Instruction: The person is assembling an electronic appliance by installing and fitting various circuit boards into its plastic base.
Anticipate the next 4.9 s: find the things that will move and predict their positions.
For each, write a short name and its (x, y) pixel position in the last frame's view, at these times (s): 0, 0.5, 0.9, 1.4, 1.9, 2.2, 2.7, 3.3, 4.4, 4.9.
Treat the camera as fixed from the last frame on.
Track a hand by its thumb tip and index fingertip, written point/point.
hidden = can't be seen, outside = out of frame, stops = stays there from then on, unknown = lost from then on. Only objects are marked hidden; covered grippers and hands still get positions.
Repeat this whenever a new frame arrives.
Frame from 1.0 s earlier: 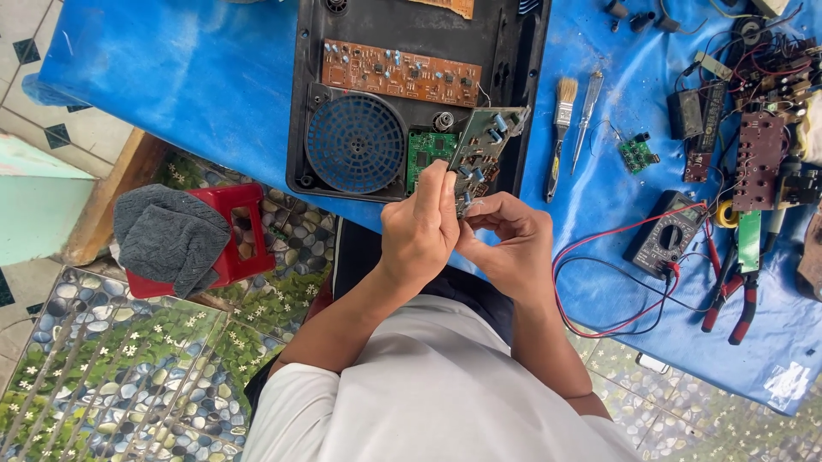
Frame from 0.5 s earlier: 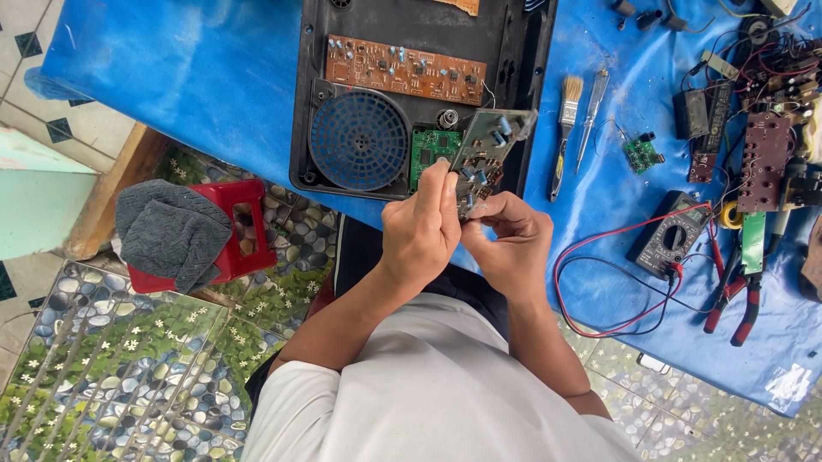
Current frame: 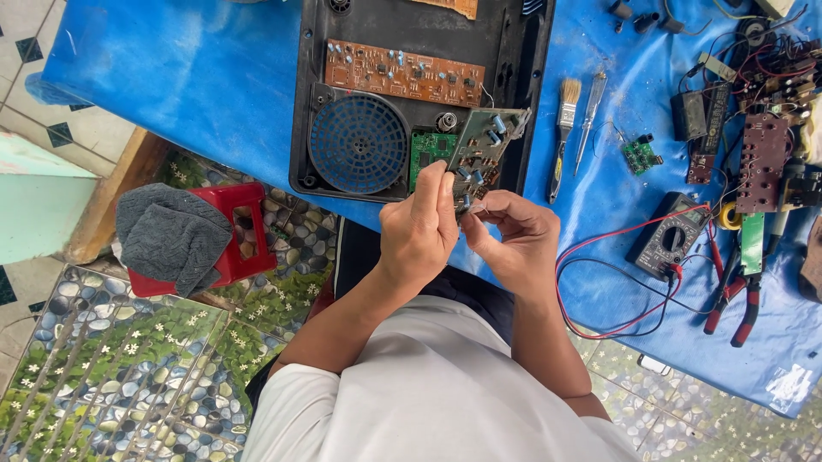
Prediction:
long dark green circuit board with blue capacitors: (480, 158) (481, 161) (485, 163) (485, 162) (488, 162) (487, 162) (482, 160) (475, 153) (470, 147) (446, 133)
left hand: (445, 184)/(452, 170) (449, 188)/(455, 173) (454, 185)/(457, 174) (458, 184)/(459, 173) (460, 183)/(460, 172) (460, 184)/(461, 173) (455, 180)/(458, 169) (442, 176)/(447, 166) (435, 168)/(447, 160) (403, 152)/(429, 156)
right hand: (460, 218)/(473, 217) (461, 225)/(473, 221) (461, 214)/(469, 217) (457, 215)/(467, 216) (463, 213)/(471, 214) (462, 213)/(471, 215) (461, 216)/(470, 217) (460, 222)/(462, 215) (474, 202)/(470, 207) (477, 192)/(465, 199)

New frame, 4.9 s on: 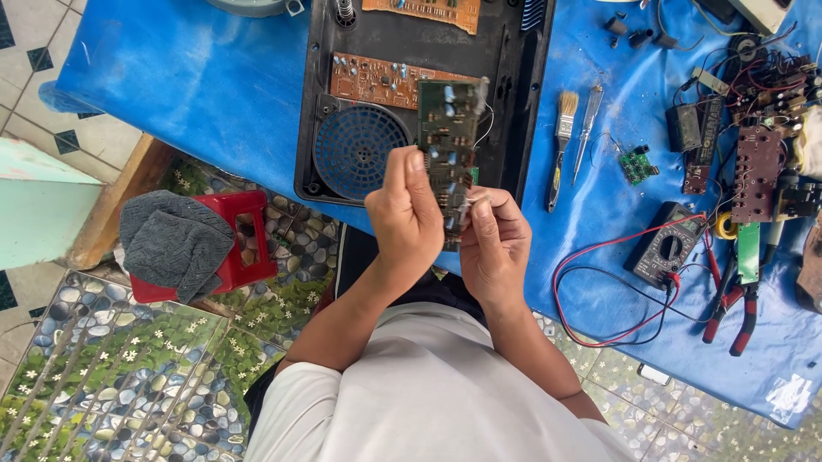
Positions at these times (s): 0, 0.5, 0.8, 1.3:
long dark green circuit board with blue capacitors: (448, 144) (455, 151) (469, 154) (477, 155)
left hand: (408, 162)/(433, 165) (418, 173)/(438, 172) (435, 179)/(445, 169) (450, 179)/(447, 168)
right hand: (478, 201)/(467, 207) (458, 222)/(467, 217) (457, 217)/(468, 215) (467, 215)/(472, 215)

